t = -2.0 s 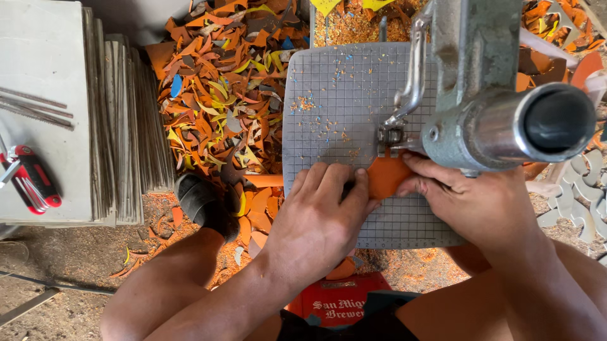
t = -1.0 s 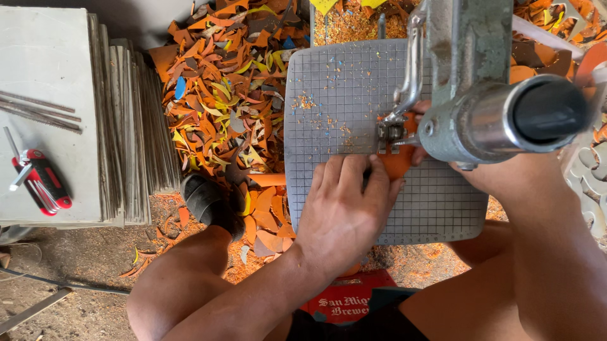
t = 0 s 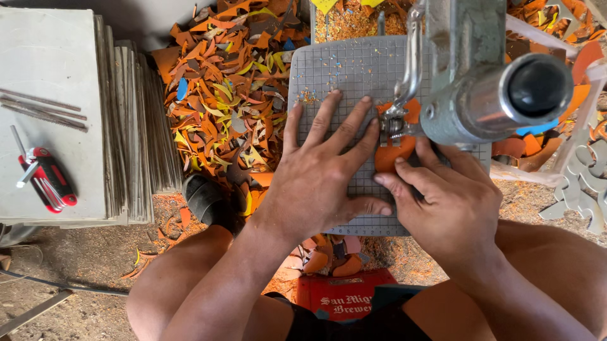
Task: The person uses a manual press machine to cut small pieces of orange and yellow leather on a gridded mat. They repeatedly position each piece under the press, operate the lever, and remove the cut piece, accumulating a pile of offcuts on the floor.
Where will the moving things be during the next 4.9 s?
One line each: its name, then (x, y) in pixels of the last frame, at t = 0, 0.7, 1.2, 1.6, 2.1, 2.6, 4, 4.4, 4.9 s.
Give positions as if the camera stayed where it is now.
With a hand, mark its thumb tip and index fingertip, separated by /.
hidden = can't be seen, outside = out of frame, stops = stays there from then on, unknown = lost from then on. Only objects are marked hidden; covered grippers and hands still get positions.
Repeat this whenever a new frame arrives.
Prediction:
orange leather piece: (396, 140) (396, 127) (387, 107) (379, 96) (374, 92) (379, 71) hidden hidden hidden
left hand: (387, 217)/(375, 125) (397, 196)/(374, 114) (408, 187)/(367, 111) (411, 177)/(362, 107) (410, 170)/(358, 106) (396, 165)/(376, 91) (308, 160)/(269, 103) (341, 203)/(340, 176) (367, 222)/(361, 194)
right hand: (384, 178)/(399, 158) (392, 169)/(409, 152) (403, 159)/(415, 102) (420, 146)/(412, 113) (432, 133)/(430, 101) (433, 86)/(419, 61) (323, 253)/(310, 250) (414, 220)/(390, 205) (414, 201)/(405, 171)

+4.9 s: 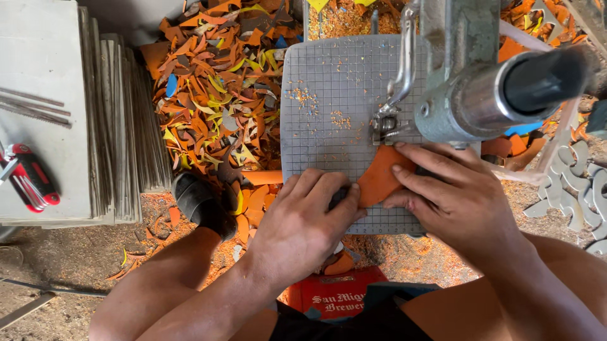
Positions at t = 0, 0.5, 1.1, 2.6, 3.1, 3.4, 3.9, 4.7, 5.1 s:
orange leather piece: (382, 176) (379, 170) (381, 168) (391, 153) (392, 144) (392, 136) (394, 128) (390, 123) (386, 109)
left hand: (361, 220)/(355, 192) (356, 210)/(354, 184) (351, 206)/(355, 180) (374, 189)/(374, 167) (388, 181)/(380, 161) (393, 174)/(384, 155) (402, 172)/(388, 151) (390, 192)/(368, 111) (396, 180)/(363, 109)
right hand: (406, 200)/(398, 170) (403, 190)/(398, 165) (407, 188)/(401, 166) (415, 158)/(410, 119) (417, 132)/(413, 107) (434, 126)/(431, 109) (436, 129)/(440, 114) (389, 172)/(398, 151) (394, 160)/(404, 104)

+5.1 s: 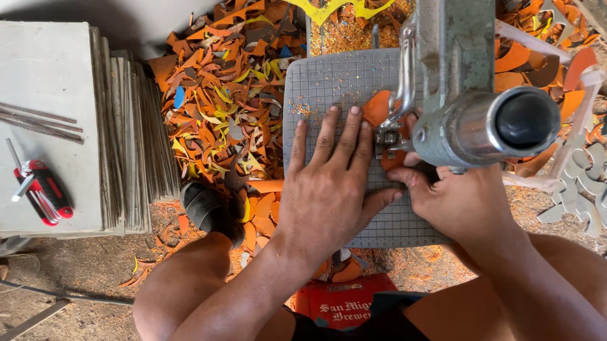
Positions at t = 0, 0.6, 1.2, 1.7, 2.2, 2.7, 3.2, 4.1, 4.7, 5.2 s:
orange leather piece: (387, 125) (373, 108) (365, 79) hidden hidden hidden hidden hidden hidden hidden
orange leather piece: hidden hidden hidden hidden hidden hidden hidden (362, 322) (384, 194) (384, 186)
left hand: (398, 196)/(363, 126) (403, 182)/(356, 121) (397, 180)/(372, 100) (298, 126)/(251, 70) (312, 148)/(274, 100) (310, 151)/(267, 100) (308, 149)/(268, 100) (303, 171)/(281, 127) (367, 244)/(355, 210) (367, 227)/(358, 195)
right hand: (396, 175)/(405, 120) (417, 158)/(409, 111) (414, 115)/(407, 79) (488, 107)/(499, 65) (326, 201)/(324, 186) (343, 220)/(339, 207) (329, 227)/(324, 216) (415, 328)/(378, 308) (415, 223)/(396, 201) (409, 212)/(397, 190)

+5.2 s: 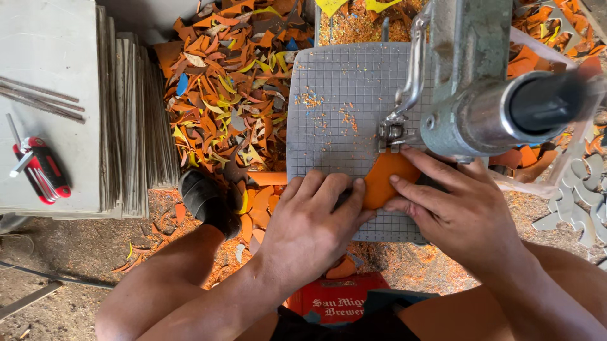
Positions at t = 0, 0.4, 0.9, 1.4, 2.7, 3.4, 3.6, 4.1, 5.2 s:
orange leather piece: (387, 178) (389, 176) (388, 174) (390, 171) (397, 155) (399, 157) (395, 160) (394, 140) (385, 109)
left hand: (368, 217)/(361, 185) (369, 213)/(362, 178) (372, 211)/(363, 177) (373, 208)/(366, 173) (391, 191)/(376, 160) (395, 216)/(376, 158) (373, 225)/(364, 140) (380, 203)/(375, 121) (401, 184)/(363, 114)
right hand: (410, 205)/(399, 182) (411, 201)/(400, 180) (413, 194)/(403, 176) (420, 182)/(407, 167) (429, 154)/(421, 123) (416, 175)/(438, 146) (380, 200)/(409, 170) (384, 186)/(402, 167) (410, 162)/(415, 103)

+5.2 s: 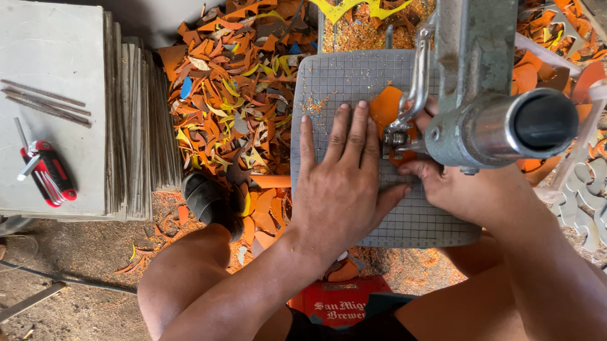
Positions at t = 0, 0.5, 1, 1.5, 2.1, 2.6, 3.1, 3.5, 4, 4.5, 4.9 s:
orange leather piece: (389, 116) (379, 106) (383, 89) hidden hidden hidden hidden hidden hidden hidden hidden
orange leather piece: hidden hidden hidden hidden hidden (379, 282) (387, 193) (386, 183) (384, 183) stops
left hand: (404, 191)/(368, 121) (408, 182)/(360, 119) (388, 178)/(376, 114) (313, 171)/(279, 125) (312, 165)/(279, 115) (333, 204)/(327, 173) (371, 233)/(364, 198) (372, 222)/(362, 185) (369, 218)/(360, 178) (361, 222)/(361, 182) (359, 218)/(359, 180)
right hand: (413, 168)/(419, 110) (431, 152)/(435, 125) (439, 146)/(431, 99) (468, 159)/(481, 119) (307, 157)/(310, 138) (395, 282)/(387, 261) (399, 195)/(408, 174) (395, 192)/(403, 172) (395, 186)/(403, 168) stops

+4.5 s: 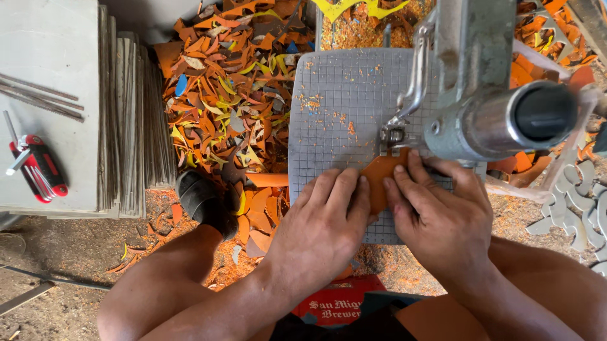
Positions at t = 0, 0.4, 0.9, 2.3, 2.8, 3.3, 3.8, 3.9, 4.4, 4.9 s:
orange leather piece: (382, 178) (378, 178) (381, 177) (396, 161) (390, 159) (391, 141) (385, 122) (384, 118) (379, 105) (386, 76)
left hand: (359, 218)/(359, 178) (357, 214)/(357, 176) (374, 216)/(365, 180) (398, 187)/(380, 157) (372, 214)/(368, 143) (382, 197)/(375, 135) (392, 190)/(371, 125) (392, 188)/(370, 124) (396, 179)/(368, 118) (398, 172)/(370, 93)
right hand: (392, 183)/(399, 167) (390, 181)/(398, 166) (393, 173)/(400, 162) (412, 169)/(406, 147) (388, 190)/(404, 169) (401, 175)/(406, 160) (407, 161)/(416, 123) (410, 156)/(418, 120) (421, 139)/(416, 119) (420, 121)/(416, 99)

